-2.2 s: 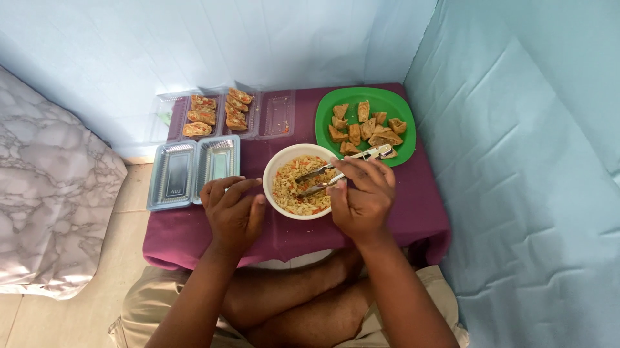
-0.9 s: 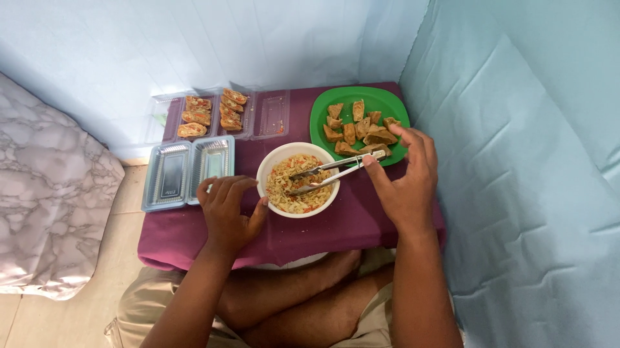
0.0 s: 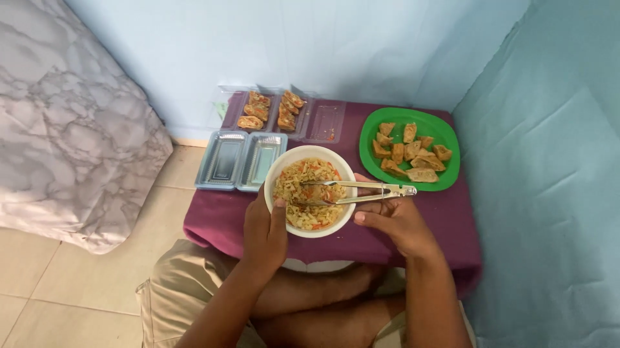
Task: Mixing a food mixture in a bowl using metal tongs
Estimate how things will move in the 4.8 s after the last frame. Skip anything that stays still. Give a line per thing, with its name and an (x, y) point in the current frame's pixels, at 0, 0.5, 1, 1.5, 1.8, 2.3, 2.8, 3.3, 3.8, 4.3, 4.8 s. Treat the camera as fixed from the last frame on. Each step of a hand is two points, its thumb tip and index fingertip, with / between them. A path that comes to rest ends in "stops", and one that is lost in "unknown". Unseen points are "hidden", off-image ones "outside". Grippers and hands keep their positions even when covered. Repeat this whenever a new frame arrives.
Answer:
white bowl of chopped vegetable mixture: (310, 191) (282, 210) (308, 219) (338, 200) (343, 195) (346, 189) (350, 197) stops
metal tongs: (355, 192) (322, 209) (349, 219) (416, 203) (404, 214) (400, 193) (404, 196) (407, 201) (408, 202) (394, 207) (375, 206)
left hand: (276, 199)/(274, 167) (246, 209)/(249, 184) (269, 211)/(282, 192) (306, 182)/(320, 168) (310, 180)/(324, 168) (316, 182)/(323, 157) (316, 182)/(326, 157) stops
right hand: (356, 217)/(355, 178) (313, 226)/(319, 189) (326, 233)/(334, 210) (389, 207)/(403, 197) (380, 228)/(387, 213) (376, 198)/(393, 182) (385, 198)/(397, 189) (382, 201)/(395, 193) (382, 201)/(395, 193) (371, 208)/(382, 197) (355, 199)/(365, 196)

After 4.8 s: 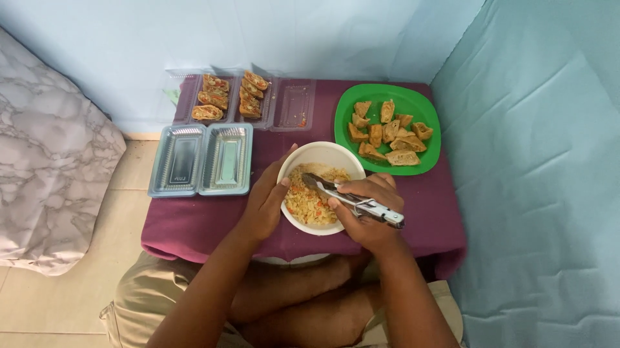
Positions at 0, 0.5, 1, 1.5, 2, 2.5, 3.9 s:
metal tongs: (351, 200) (375, 217) (373, 184) (350, 216) (348, 222) (355, 219) (367, 231)
right hand: (328, 193)/(339, 189) (343, 223)/(353, 209) (350, 189)/(362, 176) (323, 223)/(331, 204) (330, 225)/(326, 215) (346, 217)/(335, 210) (355, 237)/(349, 229)

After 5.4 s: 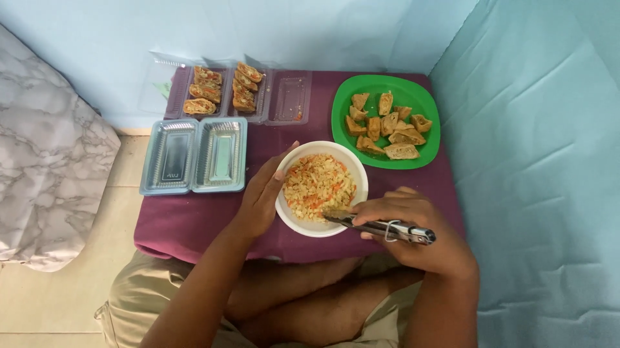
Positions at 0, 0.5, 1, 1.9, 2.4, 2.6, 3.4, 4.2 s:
metal tongs: (378, 226) (375, 226) (379, 222) (374, 225) (370, 230) (354, 216) (365, 232) (365, 216)
right hand: (365, 228)/(358, 225) (362, 230)/(354, 223) (367, 216)/(355, 216) (353, 227)/(350, 221) (351, 238)/(348, 229) (339, 214)/(332, 208) (348, 237)/(345, 229) (349, 213)/(341, 206)

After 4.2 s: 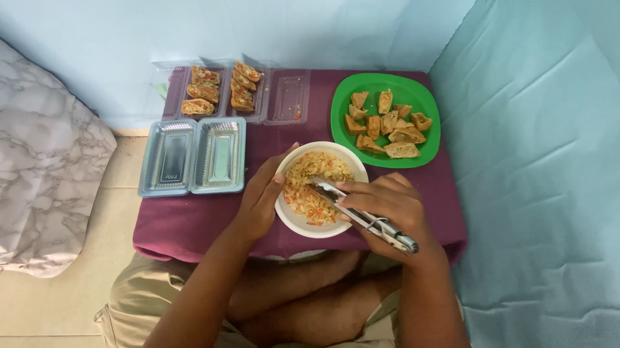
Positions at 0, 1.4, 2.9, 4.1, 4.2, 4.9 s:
metal tongs: (361, 214) (344, 216) (365, 221) (364, 221) (368, 228) (366, 221)
right hand: (345, 211)/(337, 204) (328, 214)/(324, 207) (349, 230)/(344, 218) (352, 222)/(338, 213) (352, 229)/(340, 222) (359, 216)/(344, 213)

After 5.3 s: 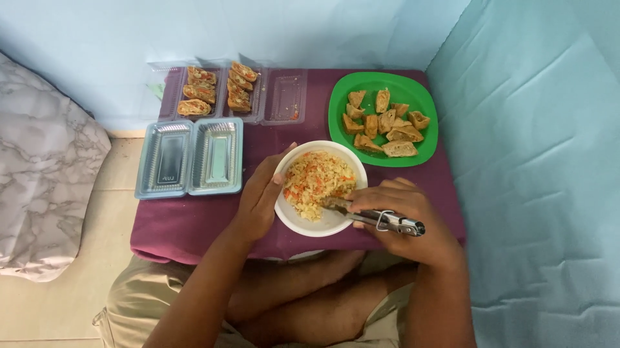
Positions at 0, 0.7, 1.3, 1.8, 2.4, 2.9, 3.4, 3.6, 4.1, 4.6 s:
metal tongs: (373, 217) (363, 219) (381, 216) (370, 201) (365, 216) (359, 212) (354, 208) (375, 226) (366, 223) (368, 218)
left hand: (278, 174)/(296, 147) (279, 174)/(293, 144) (284, 190)/(284, 149) (283, 185)/(288, 145) stops
right hand: (358, 216)/(351, 211) (356, 216)/(337, 209) (368, 212)/(356, 201) (351, 198)/(351, 187) (352, 212)/(342, 208) (353, 208)/(336, 203) (347, 207)/(331, 200) (362, 226)/(352, 220) (352, 224)/(347, 218) (353, 212)/(344, 209)

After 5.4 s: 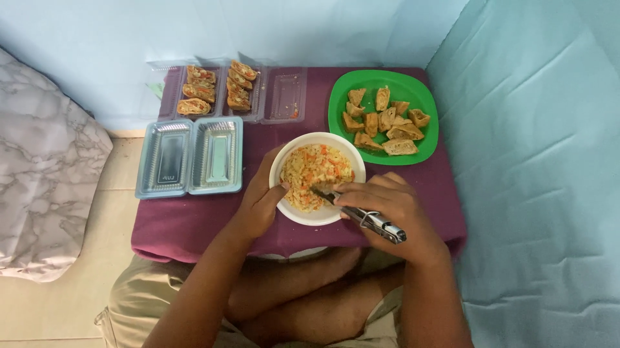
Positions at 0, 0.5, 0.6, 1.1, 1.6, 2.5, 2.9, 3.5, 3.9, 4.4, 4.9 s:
metal tongs: (357, 213) (363, 214) (365, 217) (364, 227) (362, 232) (364, 227) (369, 228) (361, 219) (362, 220) (352, 211) (358, 206)
right hand: (349, 205)/(335, 203) (359, 209)/(341, 202) (360, 217)/(341, 208) (352, 220)/(337, 218) (346, 228)/(338, 224) (348, 228)/(340, 225) (362, 223)/(344, 218) (352, 212)/(337, 207) (352, 216)/(340, 213) (345, 205)/(329, 200) (345, 203)/(334, 196)

